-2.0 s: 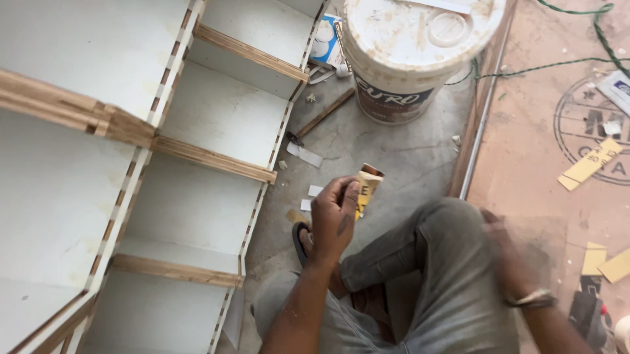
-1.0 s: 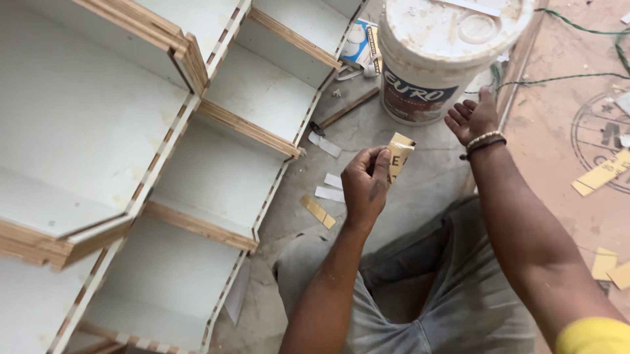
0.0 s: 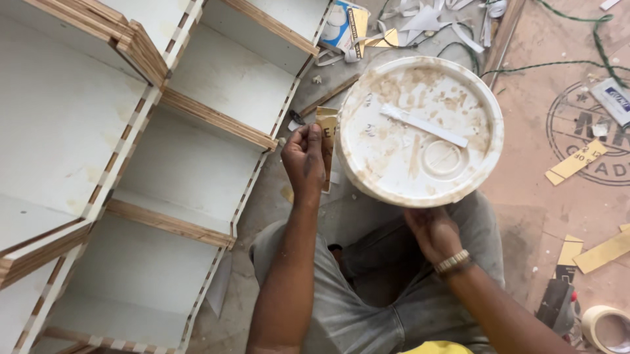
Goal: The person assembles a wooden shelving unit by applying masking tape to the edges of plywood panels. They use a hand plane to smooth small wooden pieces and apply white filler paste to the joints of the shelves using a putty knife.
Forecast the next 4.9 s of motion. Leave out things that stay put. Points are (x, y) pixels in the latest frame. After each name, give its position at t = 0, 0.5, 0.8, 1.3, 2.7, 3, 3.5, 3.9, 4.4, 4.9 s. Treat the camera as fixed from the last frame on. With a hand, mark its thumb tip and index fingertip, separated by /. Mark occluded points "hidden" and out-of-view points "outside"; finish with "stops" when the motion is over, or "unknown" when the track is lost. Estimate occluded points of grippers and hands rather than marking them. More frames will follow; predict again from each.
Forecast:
white glue bucket: (418, 140) (409, 123) stops
round white bucket lid: (421, 131) (419, 127) (419, 127) (420, 124) (556, 225) (527, 212) stops
white laminate strip with yellow back: (326, 143) (344, 145) (355, 148) (356, 158) (383, 179) (388, 180) (365, 170) (364, 163) (368, 168) (319, 156)
narrow glue spreader strip: (423, 126) (403, 109) (439, 113) (505, 121) hidden (434, 162) (433, 221) (412, 216) (441, 170) (403, 228)
left hand: (315, 126)/(322, 129) (334, 137)/(333, 137) (345, 141)/(341, 137) (345, 142)/(347, 140) (375, 164)/(372, 159) (379, 166)/(374, 161) (366, 174)/(370, 181) (367, 173)/(376, 163) (369, 185)/(381, 168) (313, 173)/(333, 158)
right hand: (433, 202)/(420, 200) (418, 126)/(421, 111) (469, 117)/(477, 113) (481, 137)/(499, 132) (561, 220)/(564, 217) (414, 182)/(411, 171) (399, 189)/(402, 188) (387, 207)/(385, 200) (416, 186)/(410, 192) (469, 200)/(470, 200)

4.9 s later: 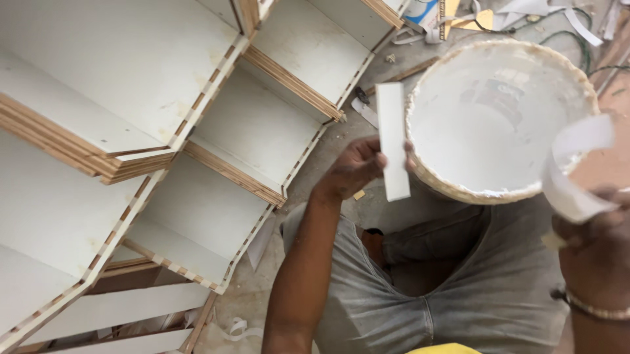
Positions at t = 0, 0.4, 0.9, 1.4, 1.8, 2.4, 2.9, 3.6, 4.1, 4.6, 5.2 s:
white laminate strip with yellow back: (393, 142) (356, 112) (393, 109) (411, 102) (410, 103) (421, 125) (432, 129) (436, 131) (438, 134) (435, 130) (442, 134)
narrow glue spreader strip: (459, 236) (423, 267) (464, 128) (470, 126) (476, 124) (526, 129) (462, 113) (500, 79) (496, 91) (493, 100) (503, 76)
curled translucent film strip: (565, 167) (398, 246) (406, 275) stops
left hand: (384, 157)/(406, 146) (354, 123)/(370, 110) (400, 121)/(408, 111) (412, 111)/(423, 106) (407, 115)/(423, 112) (403, 131)/(422, 147) (411, 133)/(431, 148) (417, 134)/(433, 152) (419, 136)/(433, 156) (414, 132)/(430, 152) (422, 137)/(433, 159)
right hand: (553, 221)/(553, 220) (427, 282)/(423, 273) (487, 141)/(480, 131) (448, 143)/(450, 145) (489, 136)/(487, 123) (530, 135)/(511, 131) (475, 138)/(474, 116) (509, 112)/(516, 86) (510, 119)/(516, 96) (511, 130)/(518, 108) (523, 108)/(526, 89)

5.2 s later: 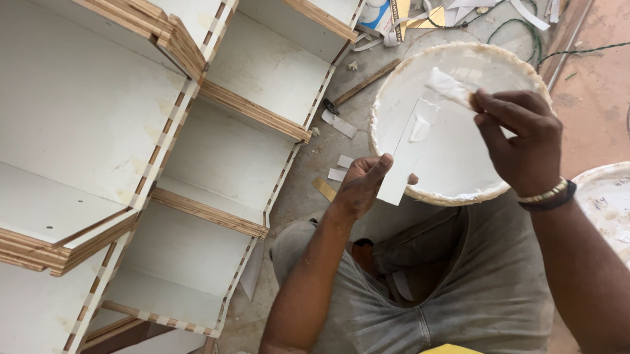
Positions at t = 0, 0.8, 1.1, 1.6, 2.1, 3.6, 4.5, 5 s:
white laminate strip with yellow back: (408, 151) (402, 149) (393, 143) (395, 144) (398, 143) (386, 141) (381, 159) (364, 170)
narrow glue spreader strip: (455, 90) (422, 145) (438, 158) (433, 148) (399, 134) (424, 162) (425, 179) (452, 186)
left hand: (388, 158)/(403, 176) (384, 152)/(399, 169) (376, 148)/(395, 164) (375, 153)/(394, 166) (378, 152)/(397, 163) (393, 160)/(397, 146) (357, 141)/(370, 133) (327, 146)/(351, 135)
right hand: (480, 119)/(478, 102) (435, 167)/(436, 149) (459, 176)/(453, 164) (451, 163)/(441, 163) (421, 154)/(414, 139) (409, 186)/(417, 168) (407, 202)/(410, 184) (458, 190)/(422, 181)

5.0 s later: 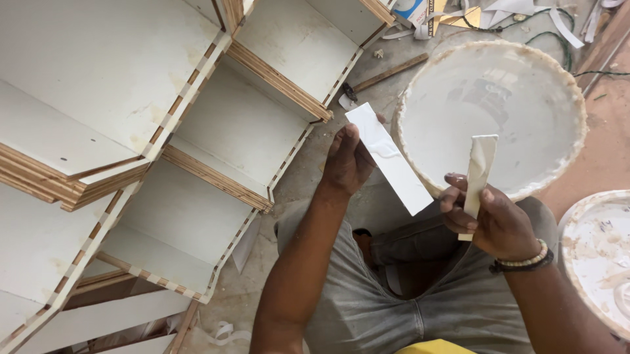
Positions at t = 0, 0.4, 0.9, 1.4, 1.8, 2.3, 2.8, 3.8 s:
white laminate strip with yellow back: (389, 159) (396, 168) (389, 167) (407, 178) (405, 177) (395, 162) (389, 158) (394, 161)
narrow glue spreader strip: (476, 187) (422, 174) (423, 205) (424, 167) (413, 180) (442, 203) (414, 203) (424, 181)
left hand: (355, 129)/(380, 121) (368, 131)/(391, 130) (363, 127)/(385, 127) (381, 139)/(404, 139) (380, 137)/(404, 138) (366, 126)/(390, 127) stops
right hand: (483, 192)/(445, 178) (436, 205)/(437, 179) (445, 225)/(445, 208) (450, 185)/(441, 170) (437, 199)/(430, 185) (464, 220)/(459, 208) (444, 219)/(432, 206) (449, 201)/(438, 188)

